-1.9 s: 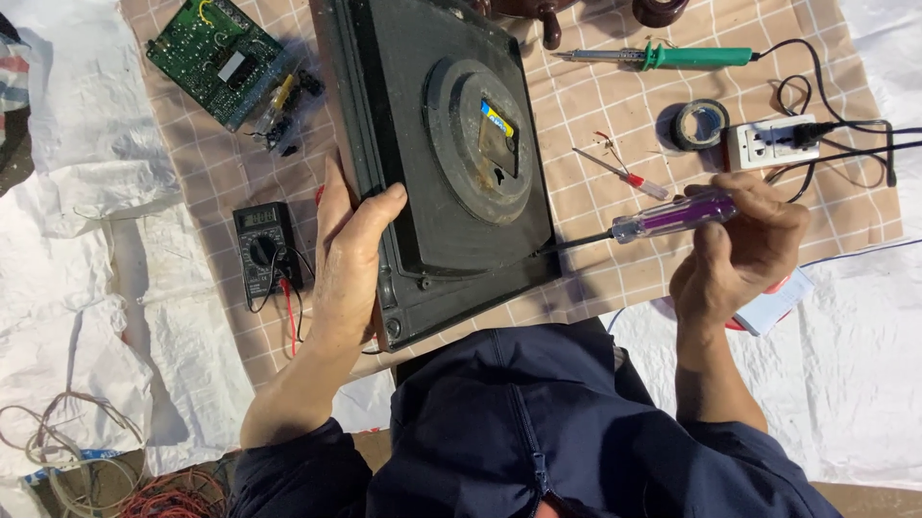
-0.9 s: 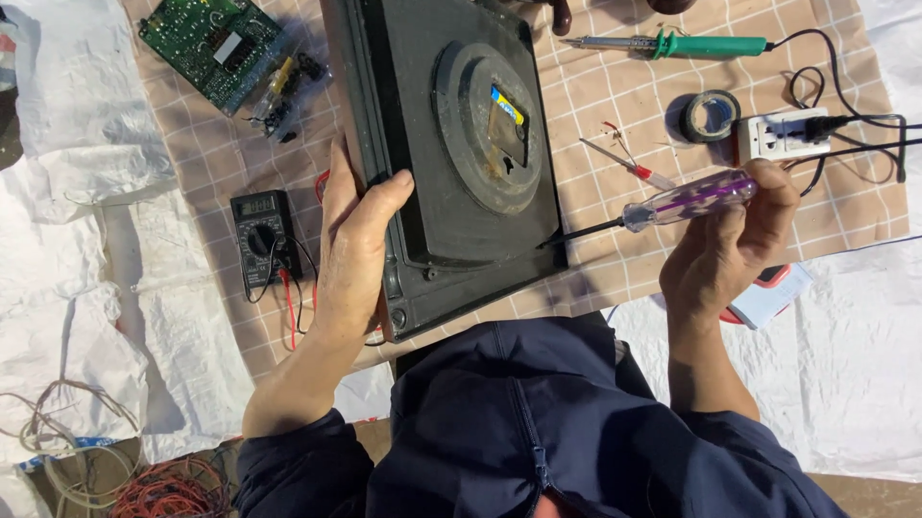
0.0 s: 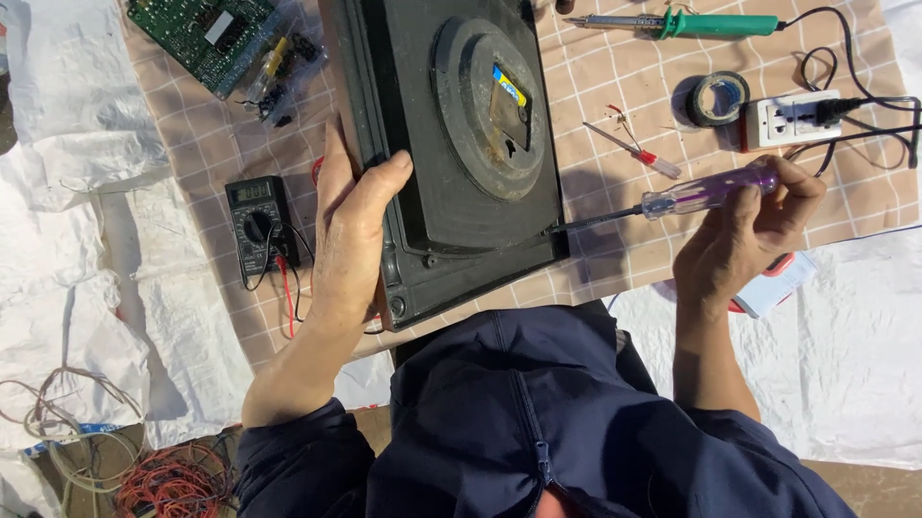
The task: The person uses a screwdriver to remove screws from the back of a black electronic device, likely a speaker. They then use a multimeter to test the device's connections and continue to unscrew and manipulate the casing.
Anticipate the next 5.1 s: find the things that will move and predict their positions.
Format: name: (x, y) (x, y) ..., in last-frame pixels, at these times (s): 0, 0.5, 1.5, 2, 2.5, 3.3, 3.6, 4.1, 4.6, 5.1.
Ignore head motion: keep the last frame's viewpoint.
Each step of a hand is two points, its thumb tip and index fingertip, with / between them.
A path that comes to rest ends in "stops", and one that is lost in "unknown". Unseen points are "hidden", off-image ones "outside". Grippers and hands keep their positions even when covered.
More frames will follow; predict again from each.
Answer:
black square wall clock: (457, 115) (460, 117) (463, 115) (459, 116) (448, 116) (445, 125) (439, 129) (436, 135) (432, 127) (439, 129)
purple-handled screwdriver: (661, 204) (662, 195) (659, 203) (658, 197) (658, 209) (643, 210) (640, 218) (646, 232) (644, 224) (641, 220)
left hand: (400, 163)/(376, 95) (410, 152)/(363, 90) (419, 147)/(371, 89) (414, 147)/(352, 100) (408, 148)/(401, 96) (398, 156)/(387, 92) (397, 153)/(391, 88) (393, 154)/(393, 91) (386, 154)/(384, 89) (393, 156)/(391, 94)
right hand: (751, 181)/(775, 175) (744, 177)/(773, 155) (768, 154)/(756, 169) (769, 144)/(744, 149) (793, 177)/(764, 173) (782, 161)/(748, 173) (783, 199)/(750, 194) (765, 194)/(746, 205) (777, 172)/(752, 171) (767, 206)/(737, 207)

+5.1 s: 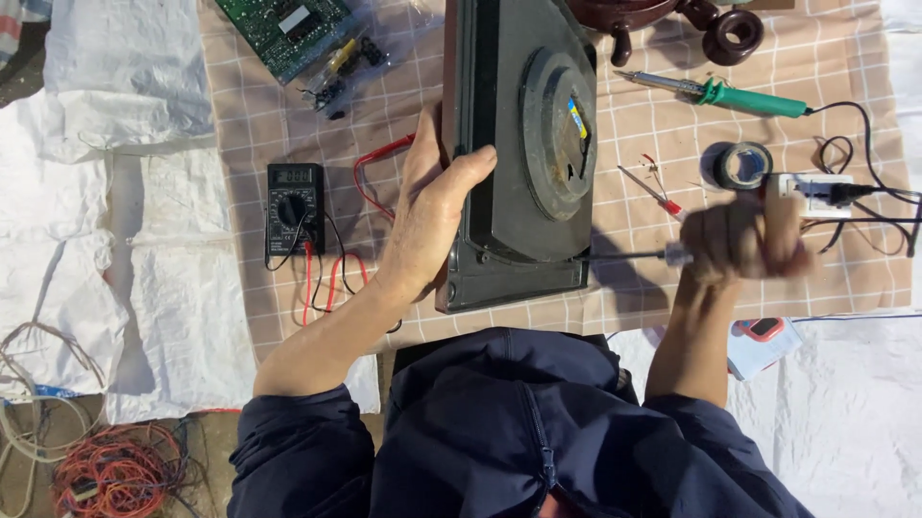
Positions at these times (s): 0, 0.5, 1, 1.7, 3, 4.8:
purple-handled screwdriver: (683, 255) (678, 262) (679, 276) (679, 263) (675, 268) (707, 284)
right hand: (809, 258)/(775, 256) (796, 258)/(786, 245) (863, 318)/(773, 320) (846, 230)/(769, 257) (790, 254)/(772, 263) (870, 322)/(834, 305)

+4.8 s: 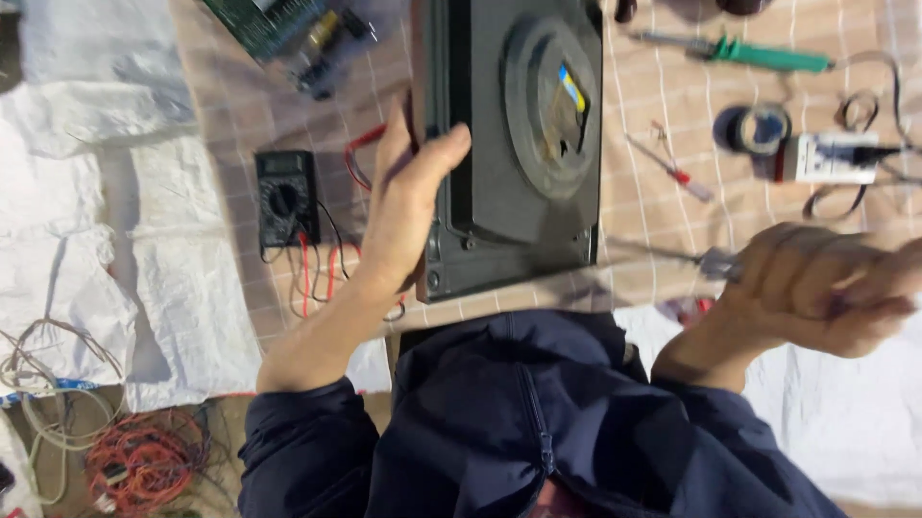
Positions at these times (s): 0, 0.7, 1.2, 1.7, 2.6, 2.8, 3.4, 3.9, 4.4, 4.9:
purple-handled screwdriver: (719, 265) (707, 230) (698, 227) (695, 225) (700, 245) (691, 259) (657, 261) (676, 268) (670, 269) (662, 269)
left hand: (462, 135)/(459, 89) (472, 131)/(460, 73) (475, 129)/(467, 75) (473, 130)/(467, 76) (481, 133)/(474, 76) (485, 131)/(479, 75) (485, 134)/(473, 75) (466, 142)/(459, 80) (469, 138)/(464, 78) (469, 135)/(462, 74)
right hand: (900, 301)/(860, 285) (817, 200)/(828, 192) (801, 191)/(807, 199) (796, 186)/(799, 192) (808, 217)/(828, 215) (788, 249)/(825, 237) (754, 318)/(741, 312) (792, 289)/(799, 277) (801, 288)/(804, 284) (766, 295)/(765, 278)

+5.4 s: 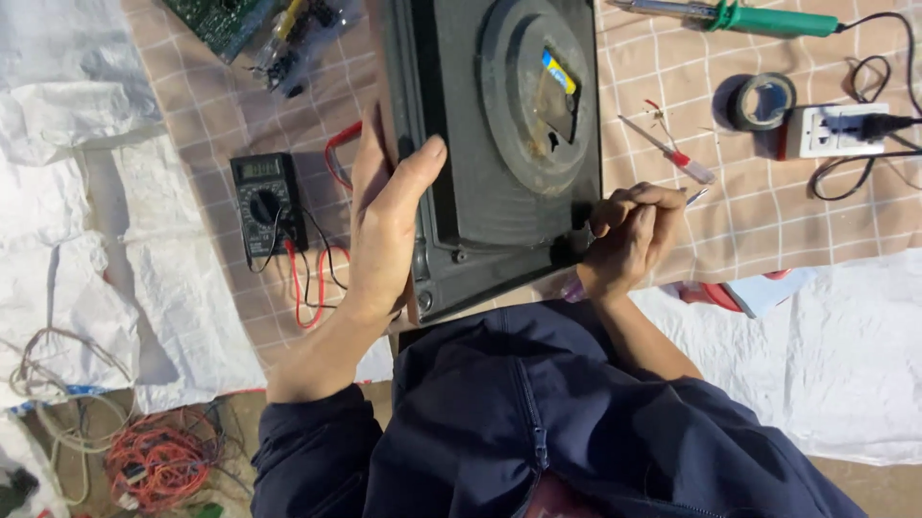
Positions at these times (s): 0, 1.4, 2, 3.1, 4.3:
black square wall clock: (504, 104) (464, 127) (476, 142) (467, 151) (467, 151)
purple-handled screwdriver: (634, 245) (691, 202) stops
thin red clock second hand: (663, 124) (663, 124) hidden (468, 247) (521, 270)
left hand: (450, 147)/(403, 73) (388, 187)/(352, 155) (378, 200)/(355, 184) (465, 231)/(472, 224) (505, 247)/(510, 248)
right hand: (650, 204)/(639, 200) (636, 191)/(652, 173) (698, 100)/(688, 96) (484, 245)/(493, 234) (540, 253)/(545, 262)

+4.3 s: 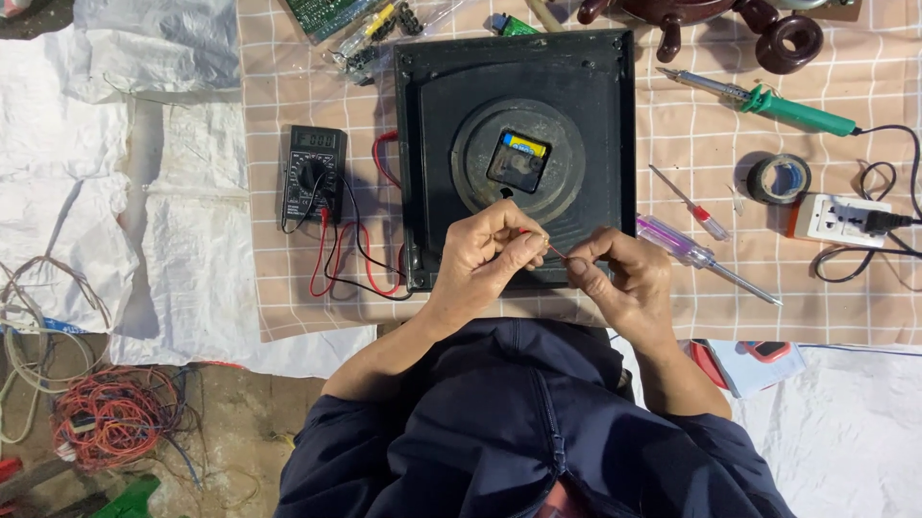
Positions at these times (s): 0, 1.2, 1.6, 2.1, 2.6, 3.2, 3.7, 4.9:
purple-handled screwdriver: (700, 256) (700, 256) (700, 256) (700, 256) (700, 256) (700, 256) (700, 253) (764, 254)
thin red clock second hand: (558, 252) (554, 259) (543, 247) (547, 244) (565, 265) (415, 162) (321, 97) (321, 97)
left hand: (541, 239)/(544, 242) (526, 241)/(524, 254) (511, 233)/(511, 244) (516, 235)/(516, 248) (528, 248)/(527, 263) (299, 92)/(316, 91) (340, 149)/(349, 134) (448, 218)/(420, 176)
right hand: (567, 257)/(569, 267) (563, 266)/(565, 271) (553, 271)/(561, 252) (562, 253)/(572, 254) (586, 277)/(590, 280) (675, 259)/(679, 280) (669, 249)/(681, 221) (763, 218)/(784, 217)

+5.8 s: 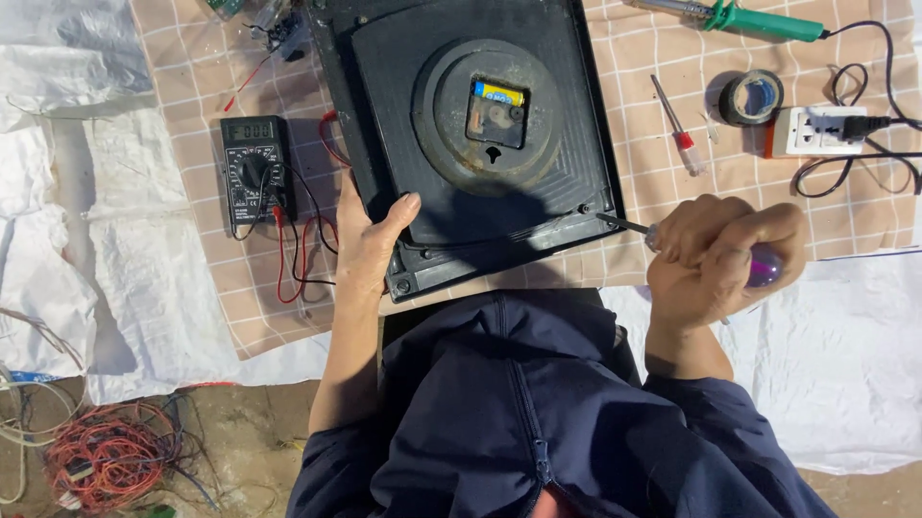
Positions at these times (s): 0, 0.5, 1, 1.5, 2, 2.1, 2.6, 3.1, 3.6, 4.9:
purple-handled screwdriver: (661, 236) (648, 224) (650, 218) (644, 219) (638, 212) (635, 209) (652, 216) (644, 213) (643, 214) (626, 204)
right hand: (744, 242)/(730, 238) (737, 223)/(713, 237) (746, 217)/(724, 230) (741, 214)/(717, 227) (736, 199)/(746, 198) (734, 206)/(735, 206) (763, 215)/(737, 228) (755, 210)/(728, 224) (754, 207)/(730, 216) (708, 165)/(721, 166)

